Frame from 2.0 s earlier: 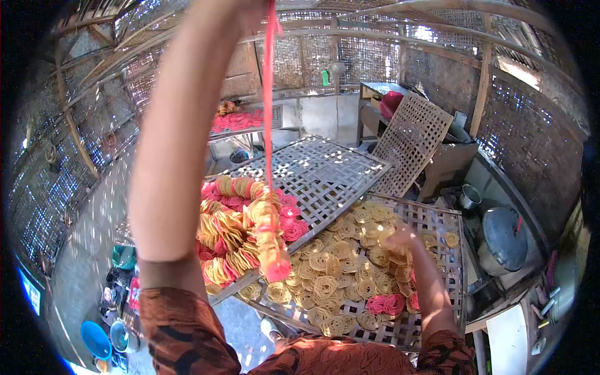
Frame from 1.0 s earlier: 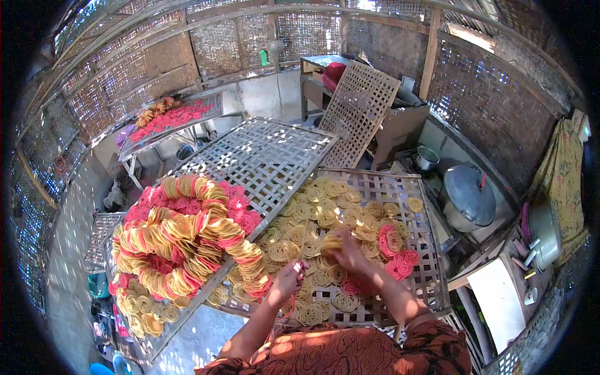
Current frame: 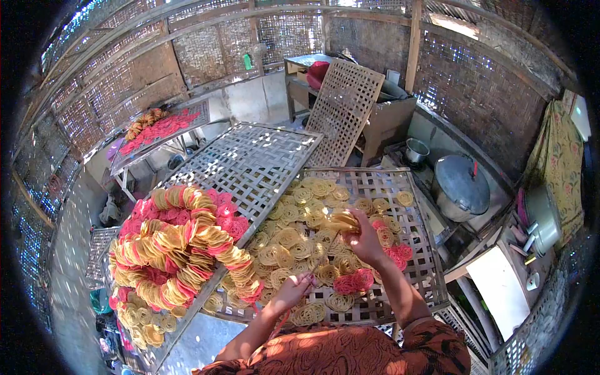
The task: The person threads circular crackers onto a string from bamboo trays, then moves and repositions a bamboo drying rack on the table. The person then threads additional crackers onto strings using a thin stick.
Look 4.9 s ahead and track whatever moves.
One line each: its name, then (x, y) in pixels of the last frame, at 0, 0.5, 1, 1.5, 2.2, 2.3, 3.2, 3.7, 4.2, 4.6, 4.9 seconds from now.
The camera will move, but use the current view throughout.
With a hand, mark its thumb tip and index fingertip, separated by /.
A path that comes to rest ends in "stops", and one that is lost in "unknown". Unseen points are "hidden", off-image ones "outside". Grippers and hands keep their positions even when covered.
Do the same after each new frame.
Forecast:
small stack of yellow crackers: (342, 221) (350, 218) (348, 218) (338, 233) (317, 267) (319, 269) (315, 268) (318, 272) stops
handful of yellow crackers: hidden hidden hidden hidden (359, 239) (358, 242) (347, 241) (349, 227) (347, 226) (343, 237) (360, 232)
left hand: (312, 276)/(316, 284) (313, 278)/(315, 279) (316, 278)/(320, 280) (314, 277)/(316, 277) (311, 278)/(316, 274) (312, 278)/(316, 276) (309, 278)/(312, 272) (310, 281)/(314, 280) (313, 281)/(319, 277) (310, 284)/(317, 278) (311, 286)/(316, 283)
right hand: (343, 236)/(349, 209) (356, 227)/(356, 208) (360, 220)/(357, 212) (359, 220)/(354, 218) (356, 223)/(361, 213) (352, 228)/(359, 218) (352, 242)/(344, 229) (350, 234)/(351, 215) (355, 233)/(355, 213) (360, 233)/(361, 221) (360, 234)/(368, 224)

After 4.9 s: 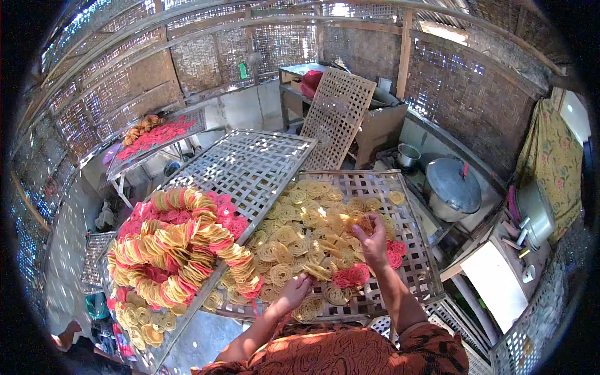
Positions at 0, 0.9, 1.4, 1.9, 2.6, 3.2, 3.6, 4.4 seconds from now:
thin threading stick: (328, 255) (330, 260) (322, 254) (312, 246) (317, 243) (319, 261) (320, 260) (346, 271)
small stack of yellow crackers: (317, 271) (316, 278) (313, 274) (304, 267) (305, 269) (310, 278) (307, 275) (331, 283)
handful of yellow crackers: (354, 225) (349, 242) (319, 263) (309, 256) (310, 260) (317, 269) (312, 270) (338, 277)
small stack of pink crackers: (358, 274) (358, 274) (358, 274) hidden hidden (359, 274) (375, 268) (399, 245)
left hand: (309, 279)/(314, 278) (313, 288)/(316, 292) (311, 284)/(316, 286) (305, 276)/(311, 280) (306, 281)/(311, 282) (309, 287)/(314, 283) (301, 287)/(308, 282) (325, 293)/(329, 292)
right hand: (355, 227)/(362, 218) (358, 234)/(353, 229) (345, 252)/(343, 241) (332, 282)/(318, 276) (339, 276)/(327, 266) (363, 282)/(363, 266) (378, 269)/(380, 258) (396, 247)/(403, 238)

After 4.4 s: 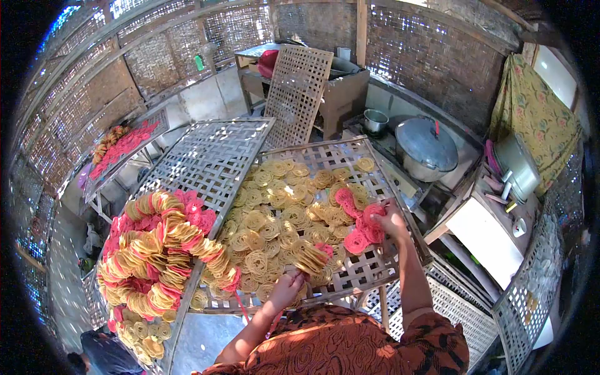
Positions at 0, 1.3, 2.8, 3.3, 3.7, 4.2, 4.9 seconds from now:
garland of yellow and pink crackers on red string: (152, 248) (152, 248) (144, 258) (144, 254) (147, 250) stops
thin threading stick: (321, 248) (316, 236) hidden (240, 186) (268, 236) (268, 229) (275, 221)
small stack of pink crackers: (374, 214) (317, 219) (107, 222) hidden hidden hidden hidden
thick stack of yellow crackers: hidden hidden hidden (298, 203) (302, 185) (290, 184) (289, 204)
right hand: (371, 216)/(377, 205) (331, 217)/(325, 211) (248, 260)/(238, 235) (305, 214)/(300, 197) (310, 190)/(310, 175) (291, 194)/(291, 179) (291, 204)/(280, 207)

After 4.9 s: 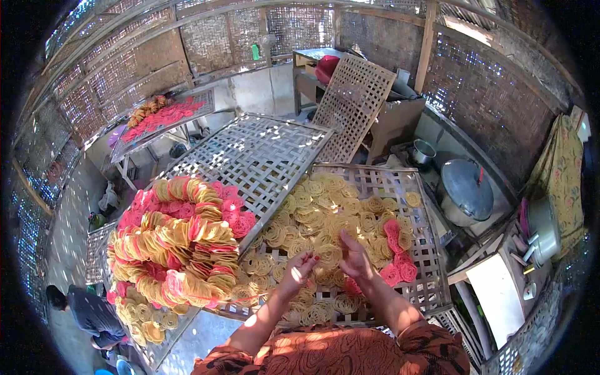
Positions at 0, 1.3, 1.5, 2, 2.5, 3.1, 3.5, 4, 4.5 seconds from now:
thin threading stick: (322, 244) (352, 201) (320, 109) (300, 200) (304, 260) (330, 273) (338, 276) (341, 275) (344, 274)
thick stack of yellow crackers: (341, 231) (373, 209) (365, 245) (365, 245) (353, 243) (367, 237) (373, 238) (375, 241) (379, 234)
left hand: (319, 257)/(318, 259) (336, 204)/(345, 212) (304, 152)/(314, 169) (296, 220)/(301, 232) (300, 275)/(305, 279) (319, 287)/(323, 289) (325, 293)/(330, 296) stops
right hand: (344, 231)/(331, 231) (374, 215)/(380, 198) (362, 241)/(362, 228) (363, 246)/(369, 233) (353, 251)/(349, 235) (372, 241)/(375, 223) (370, 249)/(381, 225) (384, 253)/(391, 223) (382, 246)/(393, 223)

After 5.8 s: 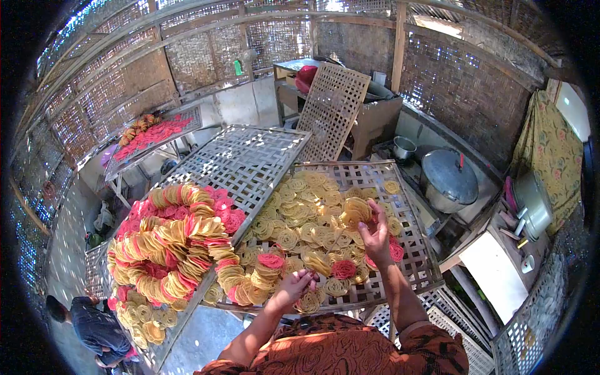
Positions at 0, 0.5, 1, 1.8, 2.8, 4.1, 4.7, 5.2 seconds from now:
thick stack of yellow crackers: (356, 213) (357, 216) (355, 218) (341, 225) (318, 254) stops
right hand: (362, 224)/(368, 203) (370, 221)/(369, 205) (364, 218)/(367, 204) (355, 229)/(355, 214) (352, 226)/(351, 215) (346, 233)/(345, 222) (358, 222)/(358, 222) (348, 264)/(352, 254)

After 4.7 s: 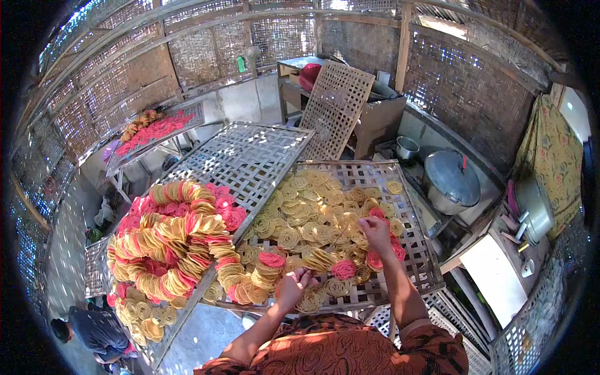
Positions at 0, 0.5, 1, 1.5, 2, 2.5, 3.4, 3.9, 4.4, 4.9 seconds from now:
thin threading stick: (333, 247) (333, 244) (349, 261) (348, 259) (351, 250) (341, 234) (329, 197) (280, 235) (285, 239) (288, 243)
thick stack of yellow crackers: (319, 260) (319, 256) (335, 265) (336, 266) (335, 259) (324, 249) (315, 270) (307, 273) stops
few pink spiral crackers: (343, 269) (346, 267) (376, 256) (372, 240) (368, 234) (337, 237) (330, 271) (323, 279) stops
left hand: (309, 274)/(312, 273) (312, 271)/(315, 271) (324, 278)/(329, 279) (323, 278)/(325, 279) (321, 273)/(326, 272) (318, 259)/(322, 254) (318, 244)/(319, 226) (275, 256)/(282, 256) (279, 259)/(286, 260) (277, 261)/(285, 263)
right hand: (360, 222)/(360, 222) (349, 265)/(354, 255) (378, 254)/(384, 245) (378, 237)/(376, 236) (382, 226)/(374, 225) (346, 231)/(344, 229) (328, 195)/(325, 201) (338, 240)/(339, 229) (325, 241)/(328, 231) (317, 230)/(319, 223)

